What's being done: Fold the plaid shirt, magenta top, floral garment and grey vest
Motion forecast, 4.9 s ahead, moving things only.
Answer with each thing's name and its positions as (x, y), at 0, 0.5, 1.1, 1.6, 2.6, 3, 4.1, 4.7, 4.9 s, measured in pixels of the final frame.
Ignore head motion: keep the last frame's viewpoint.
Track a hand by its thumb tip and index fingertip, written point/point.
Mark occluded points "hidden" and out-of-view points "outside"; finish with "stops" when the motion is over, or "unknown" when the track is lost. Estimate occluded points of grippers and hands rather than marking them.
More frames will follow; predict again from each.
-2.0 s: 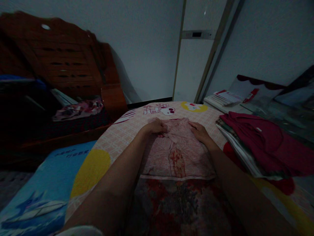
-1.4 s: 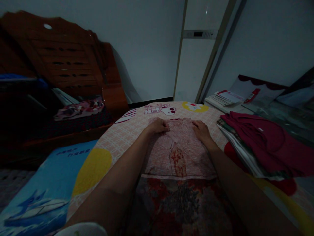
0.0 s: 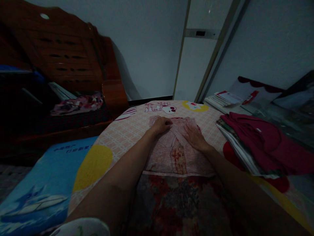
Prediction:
left hand: (170, 127)/(172, 124) (167, 124)/(168, 122) (154, 123)/(158, 121) (155, 122)/(158, 120) (154, 122)/(157, 119) (151, 131)/(150, 127) (169, 180)/(169, 172) (169, 180)/(170, 175) (171, 183)/(169, 179)
right hand: (185, 133)/(184, 126) (185, 137)/(186, 127) (188, 136)/(188, 126) (192, 133)/(192, 125) (198, 129)/(195, 125) (202, 145)/(198, 138) (195, 178)/(194, 172) (196, 179)/(198, 177) (197, 181)/(197, 178)

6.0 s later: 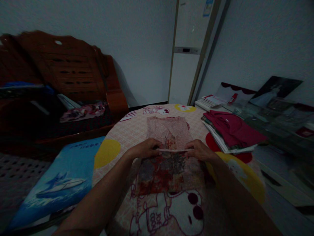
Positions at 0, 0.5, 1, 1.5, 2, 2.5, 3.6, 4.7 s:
pink floral garment: (170, 157) (170, 142) (169, 139) (168, 136) stops
left hand: (161, 154)/(160, 155) (156, 121)/(158, 121) (157, 115)/(157, 115) (166, 130)/(166, 123) (175, 143)/(179, 137) (177, 143)/(182, 137) (183, 148)/(186, 141) (183, 148)/(186, 141)
right hand: (186, 154)/(186, 156) (178, 120)/(176, 119) (175, 115)/(175, 115) (176, 131)/(174, 126) (197, 139)/(194, 137) (196, 144)/(192, 137) (197, 139)/(195, 141) (189, 144)/(186, 143)

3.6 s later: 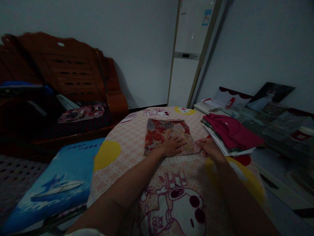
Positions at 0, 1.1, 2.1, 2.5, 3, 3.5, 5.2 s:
left hand: (183, 150)/(186, 143) (183, 150)/(187, 143) (183, 150)/(186, 143) (183, 150)/(187, 143) (183, 150)/(187, 143) (183, 150)/(187, 143) (162, 154)/(165, 153)
right hand: (197, 142)/(195, 143) (189, 146)/(186, 146) (189, 145)/(186, 146) (189, 145)/(187, 146) (190, 146)/(186, 146) (189, 146)/(186, 146) (187, 154)/(182, 152)

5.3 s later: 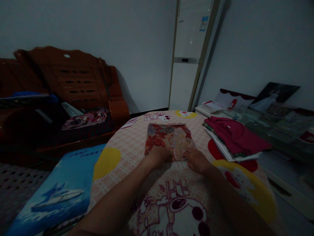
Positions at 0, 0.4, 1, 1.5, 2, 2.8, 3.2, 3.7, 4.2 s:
pink floral garment: (170, 141) (170, 141) (171, 145) (173, 156) (173, 155) (173, 158) (174, 158) (175, 156) (177, 159)
left hand: (162, 160)/(166, 158) (166, 157)/(168, 155) (163, 162)/(164, 164) (167, 156)/(168, 158) (156, 138)/(157, 131) (154, 128)/(154, 130) (155, 133)/(155, 130) (156, 133)/(158, 130) (155, 161)/(157, 161)
right hand: (189, 161)/(183, 158) (182, 160)/(178, 158) (190, 160)/(189, 163) (190, 160)/(189, 162) (190, 152)/(187, 153) (184, 130)/(182, 129) (183, 132)/(184, 129) (190, 133)/(187, 131) (198, 154)/(193, 153)

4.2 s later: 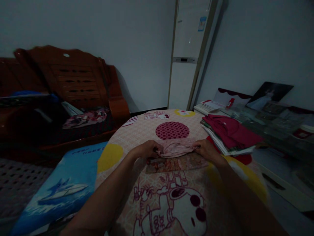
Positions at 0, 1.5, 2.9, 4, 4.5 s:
left hand: (156, 156)/(158, 156) (173, 149)/(176, 143) (157, 143)/(157, 138) unknown
right hand: (196, 150)/(192, 149) (180, 153)/(177, 144) (193, 144)/(192, 137) (195, 145)/(193, 138) (195, 144)/(194, 138)

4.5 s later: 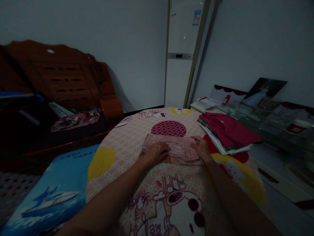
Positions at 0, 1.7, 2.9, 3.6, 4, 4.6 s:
pink floral garment: (173, 149) (54, 144) (59, 180) (59, 180) (59, 180) hidden
magenta top: (228, 130) (148, 133) (158, 158) (128, 159) (118, 158) (117, 156)
left hand: (168, 153)/(170, 152) (93, 90)/(97, 91) (155, 134)/(150, 131) (103, 124)/(96, 117) (139, 135)/(138, 134) (148, 162)/(152, 158)
right hand: (192, 144)/(190, 138) (170, 112)/(172, 110) (178, 145)/(177, 144) (188, 142)/(187, 139) (196, 139)/(194, 137) (220, 135)/(221, 130)

